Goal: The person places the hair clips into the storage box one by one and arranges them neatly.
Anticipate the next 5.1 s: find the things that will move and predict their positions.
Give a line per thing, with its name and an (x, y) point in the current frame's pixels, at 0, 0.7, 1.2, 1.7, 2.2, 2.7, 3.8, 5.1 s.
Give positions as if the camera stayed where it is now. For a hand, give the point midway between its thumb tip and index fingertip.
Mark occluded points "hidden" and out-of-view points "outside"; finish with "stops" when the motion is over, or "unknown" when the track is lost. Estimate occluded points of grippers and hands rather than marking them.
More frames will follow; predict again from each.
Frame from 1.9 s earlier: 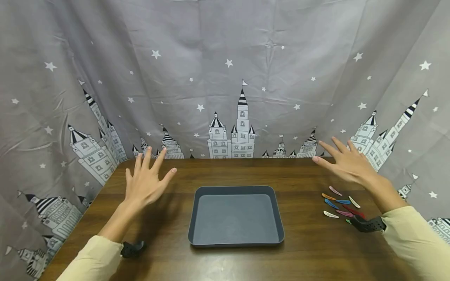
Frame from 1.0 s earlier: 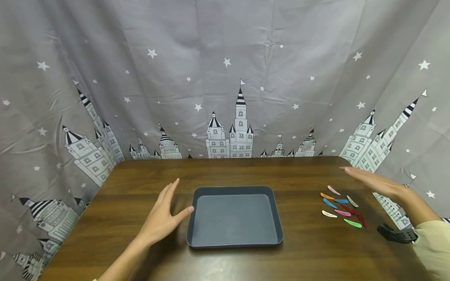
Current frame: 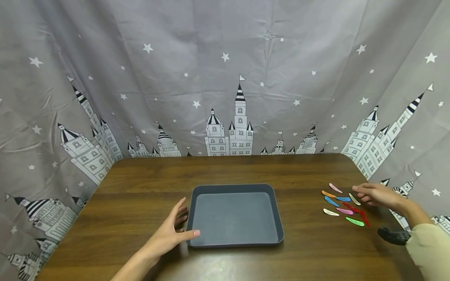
white hair clip: (354, 199) (354, 198) (353, 196) (340, 186) (318, 180) (300, 179) (239, 190) (206, 206)
left hand: (184, 213) (186, 220) stops
right hand: (345, 189) (345, 200) (347, 198) (332, 187) (309, 180) (289, 179) (230, 191) (198, 206)

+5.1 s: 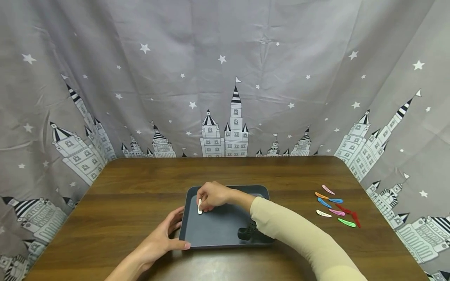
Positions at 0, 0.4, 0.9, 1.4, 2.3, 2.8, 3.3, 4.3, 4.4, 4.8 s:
right hand: (192, 207) (187, 207) (185, 207) (188, 203) (215, 192) (239, 188) (270, 184) (315, 181) (316, 183) (316, 188)

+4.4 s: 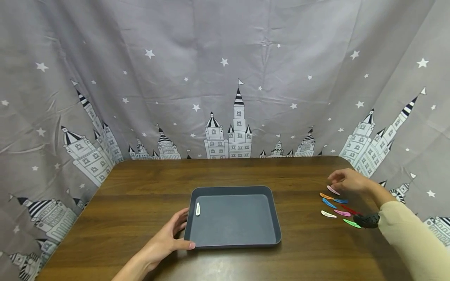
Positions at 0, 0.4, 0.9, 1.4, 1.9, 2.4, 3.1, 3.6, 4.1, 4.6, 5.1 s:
light pink hair clip: (333, 190) (332, 189) (329, 189) (326, 184) (313, 181) (291, 181) (267, 189) (243, 195) (220, 203) (210, 209) (205, 210)
right hand: (320, 184) (321, 189) (320, 189) (317, 185) (302, 181) (282, 182) (259, 189) (234, 196) (212, 202) (202, 209) (195, 209)

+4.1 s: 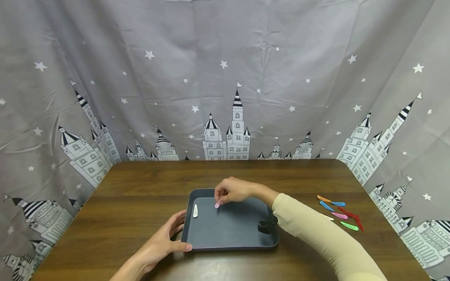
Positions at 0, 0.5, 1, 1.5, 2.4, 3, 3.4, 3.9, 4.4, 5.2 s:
light pink hair clip: (218, 205) (208, 211) (203, 211) stops
right hand: (210, 204) (200, 211) (193, 211) (191, 210) (199, 205) (221, 198) (238, 195) (257, 195) (284, 196) (337, 223)

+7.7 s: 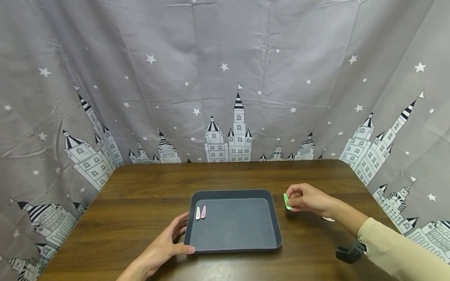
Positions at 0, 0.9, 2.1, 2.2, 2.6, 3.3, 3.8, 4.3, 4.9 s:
green hair clip: (287, 202) (239, 204) (210, 211) stops
right hand: (278, 202) (230, 204) (202, 212) (202, 212) (202, 211) (205, 208) (218, 204) (234, 200) (256, 196)

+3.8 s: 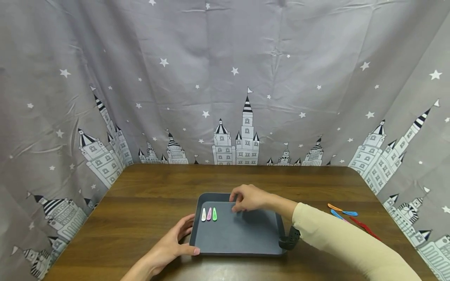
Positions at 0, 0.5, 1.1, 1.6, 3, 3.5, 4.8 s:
red hair clip: (372, 233) hidden hidden hidden (375, 233) (370, 220) (303, 195)
right hand: (224, 206) (240, 203) (262, 201) (289, 199) (358, 230) (357, 220) (292, 194)

